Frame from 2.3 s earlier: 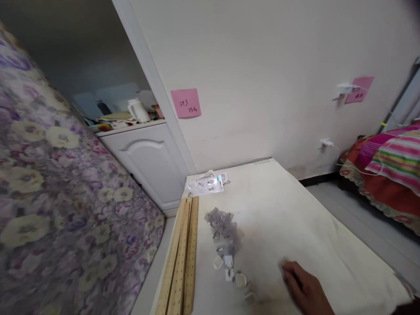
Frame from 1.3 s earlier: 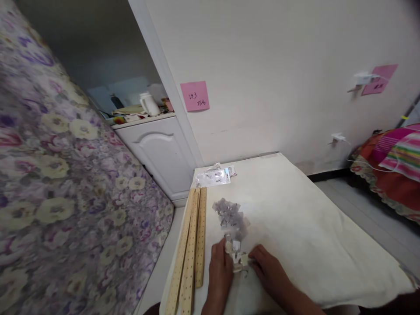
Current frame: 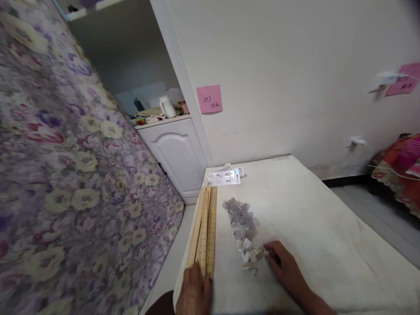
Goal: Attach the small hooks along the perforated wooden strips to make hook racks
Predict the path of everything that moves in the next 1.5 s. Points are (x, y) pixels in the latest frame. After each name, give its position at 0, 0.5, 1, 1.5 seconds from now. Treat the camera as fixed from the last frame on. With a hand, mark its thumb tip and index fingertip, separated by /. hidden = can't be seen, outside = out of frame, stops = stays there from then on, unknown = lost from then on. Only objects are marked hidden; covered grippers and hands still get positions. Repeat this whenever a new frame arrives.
left hand: (203, 274)/(199, 264) (230, 287)/(225, 265) (245, 264)/(241, 239) (242, 264)/(237, 243)
right hand: (270, 256)/(266, 249) (269, 258)/(265, 251) (260, 250)/(256, 245) (259, 252)/(255, 245)

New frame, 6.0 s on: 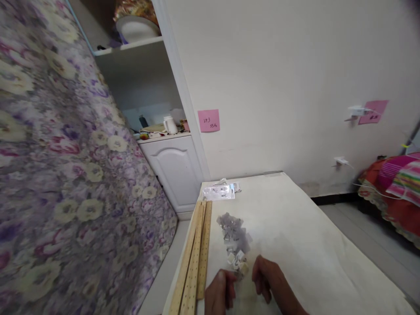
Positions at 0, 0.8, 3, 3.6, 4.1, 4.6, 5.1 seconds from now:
perforated wooden strip: (194, 259) (194, 259) (273, 306) (286, 288) (286, 285) (281, 282) (281, 283)
left hand: (223, 272)/(237, 285) (208, 238)/(227, 257) (243, 298)/(243, 312) (243, 293)/(247, 301) (224, 295)/(228, 278) (223, 291)/(225, 273) (224, 293)/(225, 276)
right hand: (260, 254)/(254, 279) (264, 226)/(253, 258) unknown

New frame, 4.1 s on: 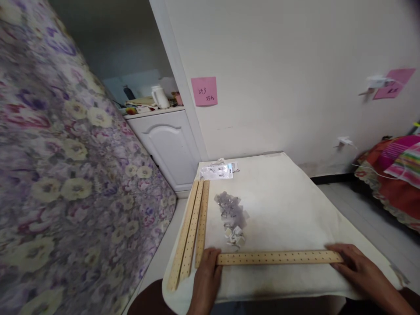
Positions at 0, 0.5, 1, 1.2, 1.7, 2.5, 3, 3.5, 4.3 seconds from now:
small white hook: hidden hidden hidden hidden hidden (237, 243) (218, 257) stops
left hand: (219, 266)/(223, 252) (218, 263)/(220, 247) (219, 264)/(220, 249) (218, 264)/(220, 250) (218, 264)/(220, 251) (217, 264)/(215, 249) (212, 264)/(213, 252) (217, 266)/(218, 257) (214, 264)/(213, 256)
right hand: (333, 262)/(326, 248) (313, 245)/(308, 236) (239, 247)/(236, 241) (239, 244)/(236, 242) (247, 235)/(245, 232) (239, 243)/(238, 247) (226, 251)/(226, 256) (224, 250)/(220, 249) (226, 256)/(224, 257)

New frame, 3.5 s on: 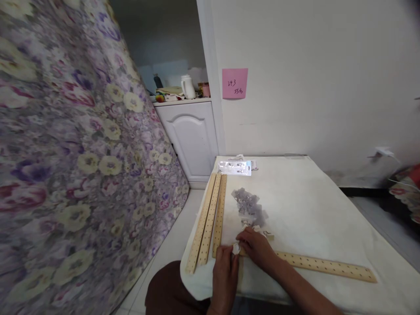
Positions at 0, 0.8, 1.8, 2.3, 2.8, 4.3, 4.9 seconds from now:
small white hook: (236, 249) (235, 249) (243, 256) (238, 247) (238, 247) (238, 243) (239, 243)
left hand: (236, 256)/(236, 248) (233, 254)/(232, 246) (241, 255)/(239, 267) (237, 260)/(235, 251) (236, 258)/(236, 250) (235, 258)/(233, 247) (236, 258)/(233, 246)
right hand: (243, 243)/(238, 241) (245, 249)/(242, 249) (245, 249)/(242, 246) (239, 242)/(237, 243) stops

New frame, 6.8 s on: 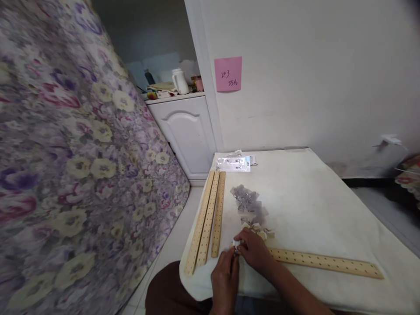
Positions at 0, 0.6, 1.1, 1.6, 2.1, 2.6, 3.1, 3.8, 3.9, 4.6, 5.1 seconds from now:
small white hook: hidden hidden (269, 232) (269, 232) (269, 232) (275, 237) (266, 259) (265, 258) (265, 258) (254, 253) (249, 246)
left hand: (236, 258)/(237, 249) (235, 257)/(232, 246) (231, 260)/(230, 257) (230, 260)/(229, 259) (230, 261)/(230, 257) (235, 263)/(235, 259) (259, 264)/(261, 255) (258, 264)/(262, 256) (258, 265)/(262, 256) (253, 266)/(255, 267) (248, 264)/(249, 257)
right hand: (243, 248)/(236, 243) (245, 249)/(237, 240) (290, 261)/(285, 251) (285, 260)/(280, 252) (278, 236)/(270, 231) (280, 240)/(277, 239) (270, 260)/(265, 255) (264, 267)/(255, 254) (266, 265)/(257, 254) (259, 251)/(252, 247) (255, 242)/(249, 238)

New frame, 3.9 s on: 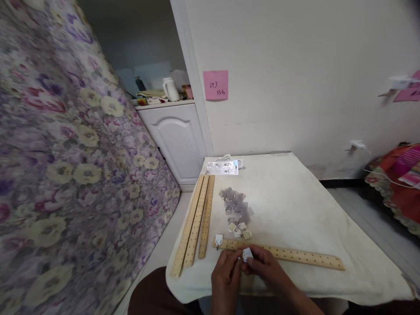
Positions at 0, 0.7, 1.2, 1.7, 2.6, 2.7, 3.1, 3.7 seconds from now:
small white hook: (247, 255) (239, 252) (235, 245) stops
left hand: (241, 261)/(245, 253) (238, 264)/(239, 265) (233, 263)/(234, 256) (233, 259)/(234, 252) (236, 258)/(238, 252) (236, 257)/(238, 252) (236, 257)/(238, 252) (232, 259)/(235, 248)
right hand: (247, 260)/(240, 252) (243, 250)/(237, 246) (240, 241)/(235, 238) (240, 239)/(234, 239) (242, 241)/(234, 239) (242, 244)/(234, 239) stops

